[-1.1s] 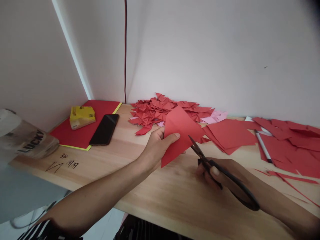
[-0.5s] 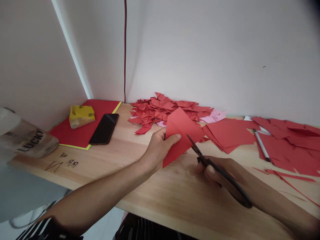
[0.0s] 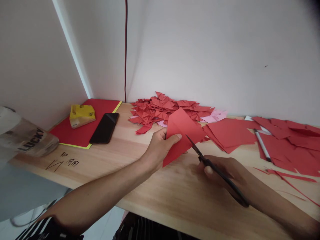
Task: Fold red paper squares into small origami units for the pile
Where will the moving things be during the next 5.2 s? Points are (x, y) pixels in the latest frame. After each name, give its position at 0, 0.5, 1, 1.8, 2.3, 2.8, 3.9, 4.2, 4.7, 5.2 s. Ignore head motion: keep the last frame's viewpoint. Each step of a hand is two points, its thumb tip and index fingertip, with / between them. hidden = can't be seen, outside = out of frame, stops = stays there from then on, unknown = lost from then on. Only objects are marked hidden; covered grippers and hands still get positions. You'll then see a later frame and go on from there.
red paper sheet: (182, 134) (181, 134) (183, 134) (188, 138) (188, 139) (192, 142) (193, 144) (195, 146) (195, 148) (194, 149)
left hand: (183, 135)/(182, 132) (184, 135)/(183, 132) (185, 136)/(182, 134) (190, 141)/(187, 139) (190, 142)/(188, 139) (194, 146)/(192, 145) (189, 138)/(189, 145) (191, 140)/(191, 149) (192, 143)/(191, 151) (192, 143)/(193, 152)
right hand: (201, 168)/(209, 179) (199, 168)/(214, 180) (200, 168)/(212, 179) (200, 169)/(211, 179) (198, 167)/(214, 179) (201, 170)/(209, 178) (201, 169)/(214, 178) (203, 172)/(209, 177) (201, 172)/(216, 179) (200, 170)/(217, 179)

